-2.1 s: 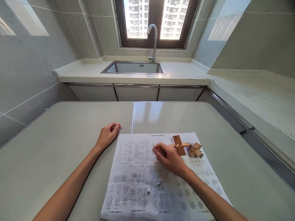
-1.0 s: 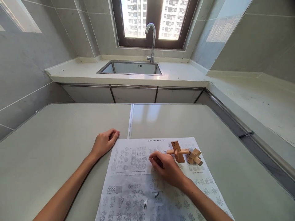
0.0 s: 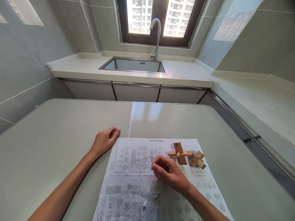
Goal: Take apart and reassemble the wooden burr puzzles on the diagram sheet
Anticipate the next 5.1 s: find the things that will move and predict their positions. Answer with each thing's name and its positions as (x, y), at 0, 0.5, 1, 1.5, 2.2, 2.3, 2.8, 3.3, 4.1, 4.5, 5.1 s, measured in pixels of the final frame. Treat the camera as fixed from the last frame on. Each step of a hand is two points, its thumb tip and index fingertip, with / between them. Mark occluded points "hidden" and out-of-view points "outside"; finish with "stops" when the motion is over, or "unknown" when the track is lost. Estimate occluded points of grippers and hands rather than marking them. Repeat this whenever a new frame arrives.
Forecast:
light wooden notched puzzle block: (197, 160) (197, 160) (197, 159) (196, 153) (204, 152) (187, 157) (139, 155) (144, 170) (143, 173) (143, 173) (143, 178)
light wooden notched puzzle block: hidden hidden hidden hidden hidden hidden (137, 153) (141, 168) (139, 169) (138, 168) (138, 175)
light wooden notched puzzle block: (200, 163) (200, 163) (200, 162) (201, 155) (209, 154) (192, 160) (144, 156) (148, 169) (148, 172) (148, 170) (149, 179)
left hand: (120, 131)/(119, 136) (120, 131)/(119, 136) (120, 131)/(119, 136) (119, 132)/(118, 137) (126, 143)/(126, 147) (137, 156)/(138, 155) (139, 168)/(142, 151) (144, 191)/(145, 154) (142, 194)/(146, 161) (142, 193)/(146, 160) (141, 201)/(147, 167)
right hand: (153, 165)/(156, 172) (181, 151)/(179, 176) (203, 170)/(214, 183) (203, 163)/(204, 171) (206, 164)/(210, 158) (192, 173)/(196, 164) (144, 169)/(144, 167) (149, 168)/(147, 172) (143, 179)/(145, 177) (145, 177)/(147, 182) (142, 184)/(140, 187)

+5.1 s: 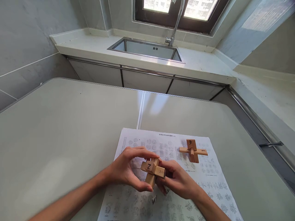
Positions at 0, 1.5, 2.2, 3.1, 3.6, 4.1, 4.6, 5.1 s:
light wooden notched puzzle block: (153, 170) (151, 170) (151, 175) (155, 185) (151, 176) (138, 138) stops
light wooden notched puzzle block: (148, 166) (147, 164) (149, 169) (148, 180) (146, 168) (160, 162) (164, 158) (158, 175)
light wooden notched puzzle block: (158, 171) (156, 170) (158, 176) (161, 181) (159, 177) (153, 163) (159, 161) (155, 179)
left hand: (152, 194)/(159, 159) (156, 197)/(158, 158) (155, 209)/(161, 164) outside/(171, 169) (152, 207)/(164, 157) (144, 145)/(140, 129) (148, 166)/(151, 136) (152, 218)/(166, 161)
right hand: (154, 177)/(149, 179) (154, 173)/(154, 178) (154, 179)/(159, 186) (160, 197)/(157, 209) (153, 188)/(155, 198) (159, 170)/(153, 182) (166, 166)/(160, 180) (165, 181)/(164, 201)

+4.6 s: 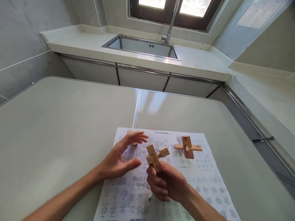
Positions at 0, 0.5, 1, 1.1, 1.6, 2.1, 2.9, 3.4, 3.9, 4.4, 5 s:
light wooden notched puzzle block: (132, 136) (132, 136) (132, 136) (132, 136) (132, 136) (132, 141) (132, 146) (132, 151) (132, 153) (133, 156) (133, 156)
light wooden notched puzzle block: (158, 156) (153, 173) (147, 166) (146, 165) (145, 162) (133, 136) (139, 145) (139, 148) (139, 150) (140, 153) (139, 154)
light wooden notched puzzle block: (154, 158) (149, 177) (149, 171) (148, 170) (156, 153) (155, 147) (153, 146) (149, 151) (149, 152) (148, 152) (145, 153)
left hand: (142, 164)/(146, 134) (145, 215)/(160, 158) (148, 191)/(150, 159) (148, 186)/(149, 158) (148, 178)/(145, 154) (140, 145)/(133, 130) (142, 153)/(140, 137) (144, 158)/(141, 143) (145, 159)/(139, 144) (146, 163)/(146, 142) (146, 163)/(147, 144)
right hand: (160, 163)/(154, 178) (159, 178)/(158, 198) (156, 178)/(156, 186) (154, 176)/(155, 183) (159, 161)/(158, 167) (161, 149)/(155, 149) (156, 152)/(154, 142) (151, 157)/(155, 159) (150, 157)/(158, 164) (148, 159)/(153, 159) (148, 160)/(146, 155)

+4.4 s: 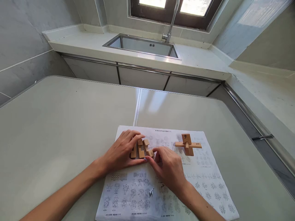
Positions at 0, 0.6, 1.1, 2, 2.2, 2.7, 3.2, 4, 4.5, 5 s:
light wooden notched puzzle block: (134, 151) (134, 152) (133, 152) (124, 138) (124, 139) (123, 139) (124, 138) (118, 136) stops
light wooden notched puzzle block: (141, 149) (139, 150) (139, 150) (127, 134) (128, 136) (127, 135) (127, 135) (123, 134) stops
light wooden notched puzzle block: (148, 149) (145, 149) (144, 148) (131, 131) (131, 132) (131, 132) (130, 131) (128, 131) stops
brown wooden slotted puzzle slat: (191, 145) (191, 145) (191, 145) (191, 145) (191, 145) (191, 145) (191, 145) (167, 149) (159, 189) (152, 155)
brown wooden slotted puzzle slat: (188, 145) (188, 145) (188, 145) (188, 145) (188, 145) (188, 145) (188, 145) (168, 144) (151, 179) (140, 154)
brown wooden notched puzzle slat: hidden hidden hidden hidden hidden hidden hidden (171, 151) (156, 185) (147, 160)
left hand: (146, 159)/(146, 139) (146, 159)/(147, 141) (146, 157)/(146, 142) (133, 137)/(132, 124) (133, 137)/(132, 127) (135, 136)/(131, 127) (135, 135)/(131, 126) (144, 156)/(147, 144) outside/(168, 165) (153, 190)/(149, 143)
right hand: (148, 155)/(153, 156) (148, 156)/(146, 151) (149, 156)/(147, 152) (150, 155)/(148, 153) (151, 154)/(149, 155) (179, 140)/(177, 152) (188, 136)/(182, 153) (162, 162)/(170, 173) outside/(174, 213) (155, 160)/(156, 171)

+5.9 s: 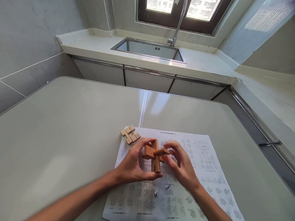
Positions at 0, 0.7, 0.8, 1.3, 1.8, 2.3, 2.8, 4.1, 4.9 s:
brown wooden slotted puzzle slat: (160, 152) (159, 155) (159, 154) (158, 154) (158, 153) (158, 153) (158, 151) (167, 138) (158, 141)
brown wooden slotted puzzle slat: (149, 152) (155, 155) (154, 155) (154, 155) (155, 153) (154, 153) (154, 151) (152, 140) (155, 146)
brown wooden notched puzzle slat: (155, 158) (156, 159) (156, 158) (156, 158) (155, 158) (155, 158) (156, 160) (144, 143) (148, 148)
left hand: (162, 177)/(157, 141) (163, 178)/(158, 142) (163, 177)/(158, 142) (163, 177)/(157, 143) (162, 175)/(156, 142) (162, 177)/(157, 143) (162, 180)/(158, 143) (140, 139)/(158, 142) (149, 158)/(162, 146)
right hand: (165, 155)/(164, 150) (166, 155)/(162, 155) (166, 154)/(163, 155) (165, 153)/(164, 152) (165, 154)/(162, 153) (164, 155)/(162, 154) (163, 153)/(162, 149) (169, 143)/(168, 150) (167, 154)/(168, 152)

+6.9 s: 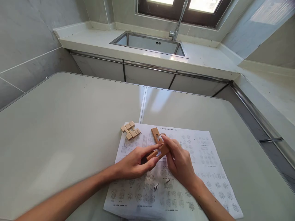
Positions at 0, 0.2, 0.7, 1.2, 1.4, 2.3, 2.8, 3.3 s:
brown wooden slotted puzzle slat: (164, 139) (164, 139) (172, 132) (173, 137) (172, 137) (164, 134) (161, 135) (161, 137)
brown wooden notched puzzle slat: (158, 153) (157, 153) (155, 146) (151, 140) (153, 143) (155, 152) (152, 147) (147, 137)
left hand: (159, 160)/(168, 147) (158, 159)/(166, 147) (151, 147)/(156, 140) (150, 143)/(150, 137) (149, 144)/(150, 140) (152, 152)/(156, 146) (155, 158)/(158, 160) (149, 146)/(149, 134)
right hand: (169, 148)/(162, 136) (169, 148)/(161, 137) (173, 139)/(170, 132) (168, 142)/(165, 138) (168, 142)/(165, 139) (168, 143)/(163, 139) (166, 144)/(163, 138) (161, 149)/(158, 139)

